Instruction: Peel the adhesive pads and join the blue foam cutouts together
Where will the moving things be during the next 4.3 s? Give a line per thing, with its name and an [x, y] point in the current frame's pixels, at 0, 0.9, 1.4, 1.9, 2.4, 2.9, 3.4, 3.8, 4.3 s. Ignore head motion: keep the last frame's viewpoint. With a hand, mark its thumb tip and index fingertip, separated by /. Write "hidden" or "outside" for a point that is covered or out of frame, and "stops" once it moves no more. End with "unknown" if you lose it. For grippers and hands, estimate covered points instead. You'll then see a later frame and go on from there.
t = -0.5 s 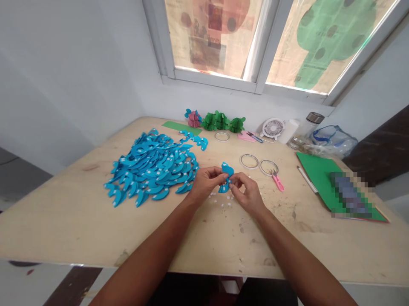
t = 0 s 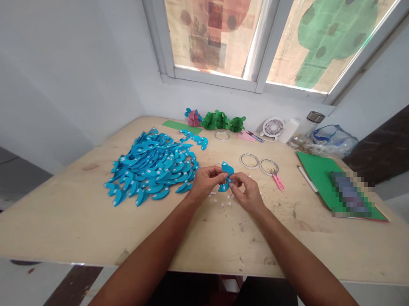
right hand: [232, 185]/[228, 182] [233, 184]/[231, 184] [233, 184]/[229, 181] [234, 183]/[230, 184] [233, 184]/[231, 187] [233, 182]/[229, 182] [233, 182]/[231, 185] [236, 180]/[233, 182] [234, 182]/[237, 187]

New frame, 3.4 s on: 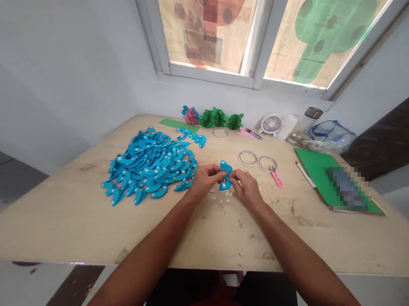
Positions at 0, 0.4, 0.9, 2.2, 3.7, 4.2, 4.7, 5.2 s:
joined pair of blue foam crescent cutouts: [226, 174] [225, 173] [225, 171] [233, 180] [232, 177] [231, 176] [231, 175] [229, 173]
left hand: [228, 174]/[227, 176] [226, 172]/[224, 174] [226, 171]/[224, 173] [234, 183]/[234, 175] [232, 181]/[232, 174] [231, 180]/[231, 173] [231, 179]/[230, 172] [230, 175]/[228, 168]

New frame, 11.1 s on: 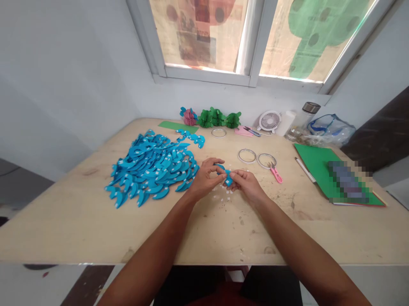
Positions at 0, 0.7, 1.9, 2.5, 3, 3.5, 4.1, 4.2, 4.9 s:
joined pair of blue foam crescent cutouts: [226, 173] [228, 171] [231, 167] stops

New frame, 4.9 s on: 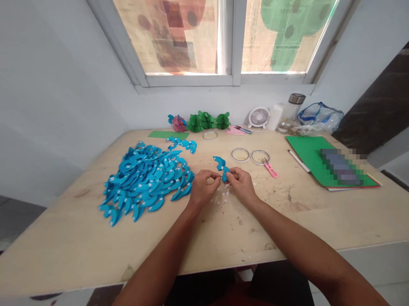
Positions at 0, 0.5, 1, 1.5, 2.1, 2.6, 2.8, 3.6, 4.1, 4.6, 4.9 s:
joined pair of blue foam crescent cutouts: [223, 167] [224, 167] [221, 167] [216, 170] [215, 168] stops
left hand: [219, 177]/[221, 179] [211, 174]/[215, 177] [214, 169]/[216, 174] [214, 171]/[215, 174] [214, 169]/[213, 173] stops
right hand: [225, 173]/[224, 175] [227, 170]/[225, 173] [225, 171]/[223, 174] [225, 171]/[222, 179] [217, 182]/[218, 182] [217, 182]/[217, 183] [217, 182]/[218, 183] [217, 181]/[218, 184] [218, 181]/[220, 188] [217, 183]/[218, 189] [224, 174]/[223, 179]

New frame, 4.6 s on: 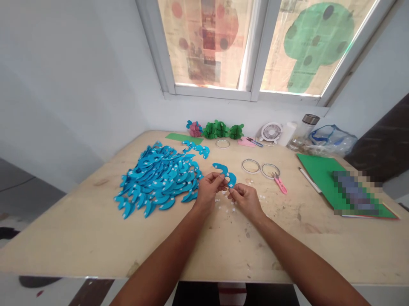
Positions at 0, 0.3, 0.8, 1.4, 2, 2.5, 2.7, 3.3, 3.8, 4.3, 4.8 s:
joined pair of blue foam crescent cutouts: [227, 173] [228, 174] [233, 179] [237, 175] [238, 174] [239, 173] [239, 173] [235, 178] [230, 182] [230, 188] [231, 193]
left hand: [226, 175]/[223, 179] [227, 176]/[225, 179] [233, 180]/[231, 183] [238, 186]/[236, 184] [238, 186]/[235, 190] [240, 188]/[237, 194] [239, 189]/[237, 194] [237, 188]/[235, 190] [229, 176]/[228, 175] [229, 178]/[227, 181] [228, 179]/[228, 176]
right hand: [229, 190]/[229, 197] [237, 182]/[234, 188] [238, 181]/[237, 186] [242, 179]/[242, 185] [242, 178]/[242, 183] [243, 178]/[243, 182] [243, 178]/[243, 182] [241, 180]/[241, 186] [235, 184]/[235, 188] [234, 185]/[233, 190] [233, 188]/[234, 194]

